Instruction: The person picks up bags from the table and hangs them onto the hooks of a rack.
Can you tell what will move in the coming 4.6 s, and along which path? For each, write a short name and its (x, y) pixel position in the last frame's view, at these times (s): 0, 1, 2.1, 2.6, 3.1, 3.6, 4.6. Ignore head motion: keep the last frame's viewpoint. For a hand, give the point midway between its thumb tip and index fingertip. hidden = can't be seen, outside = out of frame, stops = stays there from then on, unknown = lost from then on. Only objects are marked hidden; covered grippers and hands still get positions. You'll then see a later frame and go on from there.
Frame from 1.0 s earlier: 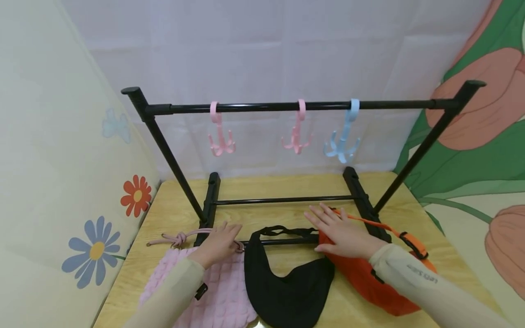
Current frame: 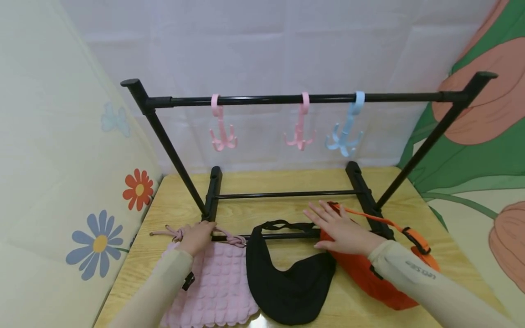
pink quilted handbag: (210, 287) (208, 286) (201, 287) (201, 285) (199, 285) (198, 284) (199, 274)
left hand: (213, 232) (208, 234) (198, 216) (193, 212) (190, 204) (188, 198) (194, 189)
right hand: (312, 230) (306, 232) (287, 231) (280, 231) (276, 227) (274, 223) (257, 216)

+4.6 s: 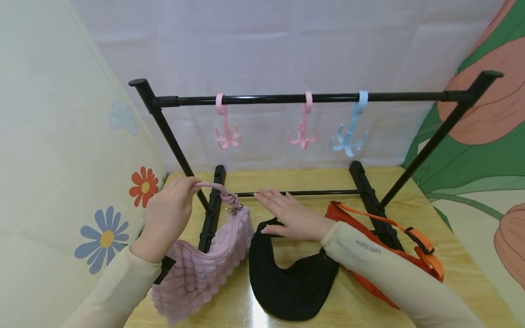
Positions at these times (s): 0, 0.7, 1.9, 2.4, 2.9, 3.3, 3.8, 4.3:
pink quilted handbag: (203, 269) (218, 240) (245, 242) (249, 240) (257, 238) (262, 236) (271, 234) (289, 233)
left hand: (198, 186) (216, 176) (240, 172) (242, 183) (241, 194) (240, 193) (247, 187) (260, 184)
right hand: (260, 214) (249, 194) (267, 174) (275, 171) (286, 167) (295, 167) (307, 166) (325, 165)

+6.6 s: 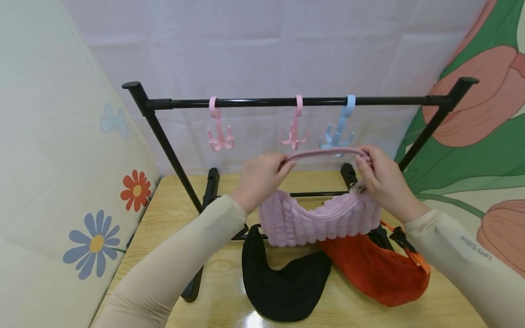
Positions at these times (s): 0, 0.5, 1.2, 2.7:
pink quilted handbag: (319, 222) (326, 220) (330, 214) (333, 208)
left hand: (294, 167) (301, 167) (310, 172) (318, 180)
right hand: (361, 155) (368, 150) (373, 139) (364, 125)

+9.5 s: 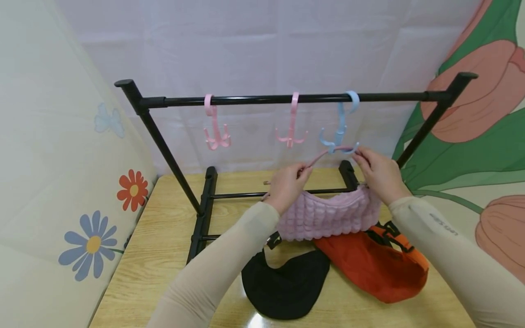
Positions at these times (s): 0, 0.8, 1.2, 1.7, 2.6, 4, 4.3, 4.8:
pink quilted handbag: (328, 215) (332, 213) (338, 209) (341, 208) stops
blue plastic multi-prong hook: (341, 128) (358, 125) (370, 124) (382, 124) (397, 124) (393, 123) stops
left hand: (315, 172) (315, 172) (303, 180) (293, 193) (284, 209) (274, 219) (272, 220) (269, 222)
right hand: (358, 153) (373, 154) (383, 153) (395, 154) (409, 154) (413, 162) (409, 164) (398, 172)

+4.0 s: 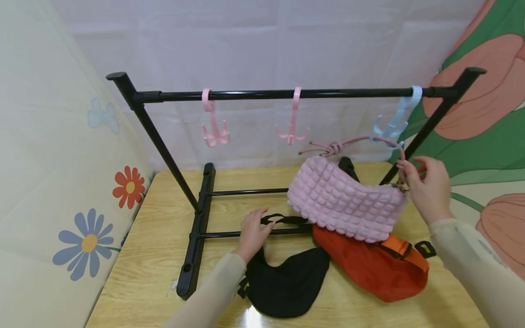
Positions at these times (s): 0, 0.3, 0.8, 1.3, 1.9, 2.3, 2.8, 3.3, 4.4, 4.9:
black crescent bag: (285, 284) (285, 284) (285, 284) (285, 284) (285, 284) (285, 284) (285, 288) (282, 284) (275, 277) (271, 273)
left hand: (274, 217) (271, 218) (269, 220) (267, 220) (267, 221) (267, 221) (264, 226) (260, 221) (251, 213) (249, 206)
right hand: (417, 160) (412, 162) (401, 170) (387, 180) (379, 186) (370, 192) (360, 196) (349, 201) (329, 214) (311, 224)

